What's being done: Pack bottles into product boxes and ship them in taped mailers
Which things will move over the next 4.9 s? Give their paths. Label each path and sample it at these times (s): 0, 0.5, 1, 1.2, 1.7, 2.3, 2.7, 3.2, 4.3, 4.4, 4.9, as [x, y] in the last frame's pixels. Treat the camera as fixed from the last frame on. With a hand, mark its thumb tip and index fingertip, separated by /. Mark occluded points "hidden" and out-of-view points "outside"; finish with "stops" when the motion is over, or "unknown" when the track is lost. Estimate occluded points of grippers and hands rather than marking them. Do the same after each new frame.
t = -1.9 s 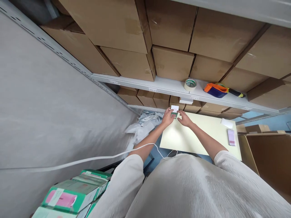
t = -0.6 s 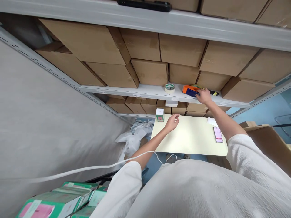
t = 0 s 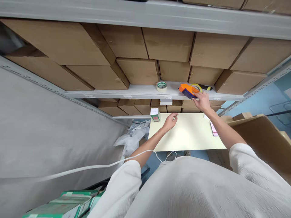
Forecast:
orange and blue tape dispenser: [190, 91] [203, 123] [206, 129] [205, 129] [205, 130] stops
left hand: [176, 118]/[179, 115] [181, 124]/[184, 122] [183, 124]/[186, 122] [183, 124]/[186, 123] [183, 125]/[186, 124] [180, 126]/[183, 124] [171, 129]/[173, 125] [169, 152]/[167, 146] outside outside unknown
right hand: [192, 99]/[192, 95] [202, 128]/[204, 128] [205, 133]/[205, 134] [204, 133]/[205, 134] [204, 134]/[205, 134] [199, 124]/[198, 122] [185, 124]/[183, 123] [177, 142]/[175, 141] outside outside unknown

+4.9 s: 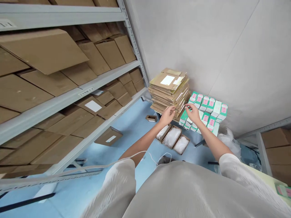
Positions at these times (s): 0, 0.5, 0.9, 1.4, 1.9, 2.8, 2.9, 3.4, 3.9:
brown cardboard mailer with white label: [168, 80] [168, 80] [168, 81] [170, 79] [175, 85] [200, 98] [209, 107] [268, 186] outside
left hand: [174, 112]/[176, 107] [162, 92]/[165, 88] [164, 88]/[165, 82] [165, 91]/[167, 82] [167, 94]/[171, 90] [187, 107]/[197, 105] [196, 116]/[206, 115] [255, 191]/[266, 198] outside
right hand: [186, 107]/[184, 106] [175, 91]/[176, 91] [172, 87]/[176, 86] [177, 86]/[181, 83] unknown

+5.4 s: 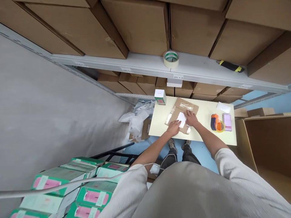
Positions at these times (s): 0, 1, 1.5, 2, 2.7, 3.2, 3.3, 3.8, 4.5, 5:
brown cardboard mailer with white label: [182, 116] [186, 114] [187, 114] [190, 110] [195, 110] [196, 111] [195, 112] [194, 115] [192, 115] [190, 114]
left hand: [179, 127]/[181, 122] [178, 119]/[179, 113] [177, 115]/[177, 108] [177, 109]/[173, 101] [184, 114]/[181, 103] [188, 115]/[186, 109] [188, 114]/[186, 109] [186, 113]/[182, 105] [183, 114]/[184, 110] [181, 114]/[182, 111]
right hand: [186, 121]/[184, 112] [193, 116]/[194, 114] unknown

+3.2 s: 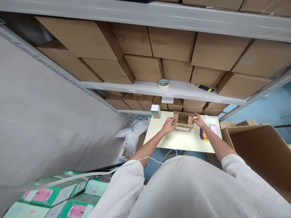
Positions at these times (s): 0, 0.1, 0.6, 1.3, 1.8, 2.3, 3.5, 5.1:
orange and blue tape dispenser: [204, 134] [204, 134] [204, 134] [204, 134] [204, 134] [208, 135] [202, 121] [185, 121]
brown cardboard mailer with white label: [184, 121] [183, 122] [182, 125] [182, 126] [180, 125] [180, 125] [180, 124] [180, 126]
left hand: [177, 124]/[176, 120] [177, 124]/[176, 120] [176, 124]/[173, 118] [174, 125]/[175, 122] [172, 125]/[174, 123] [173, 126]/[175, 124] [173, 124]/[175, 122] [175, 118]/[176, 116]
right hand: [192, 120]/[193, 113] [193, 120]/[193, 113] [190, 119]/[191, 118] [190, 125]/[190, 122] [189, 123]/[188, 122] [199, 127]/[199, 127] [204, 123]/[205, 121] [184, 124]/[185, 117]

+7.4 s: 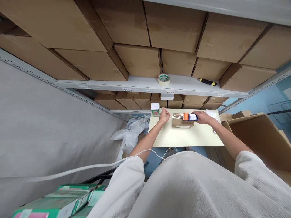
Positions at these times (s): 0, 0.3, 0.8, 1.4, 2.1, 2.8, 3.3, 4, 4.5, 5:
orange and blue tape dispenser: [191, 117] [189, 117] [186, 116] [185, 116] [186, 116] [198, 116] [198, 117] [200, 118] [194, 117] [199, 117]
left hand: [169, 114]/[167, 110] [170, 116]/[168, 112] [169, 118]/[167, 114] [172, 119]/[170, 114] [175, 126]/[178, 112] [170, 126]/[173, 112] stops
right hand: [195, 120]/[191, 116] [194, 119]/[190, 115] [190, 120]/[188, 114] [191, 119]/[188, 114] [190, 119]/[188, 113] [203, 117]/[198, 113] [204, 119]/[199, 114] [205, 119]/[200, 115] [198, 118]/[195, 115] [198, 119]/[200, 117]

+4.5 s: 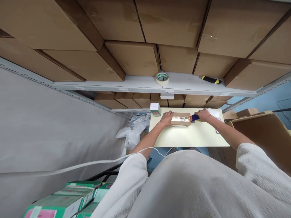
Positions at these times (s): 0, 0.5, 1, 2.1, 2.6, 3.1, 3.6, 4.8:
orange and blue tape dispenser: [196, 117] [201, 117] [204, 116] [205, 123] [206, 124] stops
left hand: [171, 126]/[175, 114] [171, 126]/[174, 113] [172, 126]/[175, 113] [175, 119]/[174, 115] [174, 117]/[174, 117] [173, 118]/[170, 115] unknown
right hand: [200, 118]/[197, 115] [200, 119]/[203, 117] [207, 119]/[207, 116] [205, 128]/[205, 125] [194, 120]/[193, 118] [193, 123]/[192, 121] [192, 123]/[191, 123] [193, 117]/[191, 118]

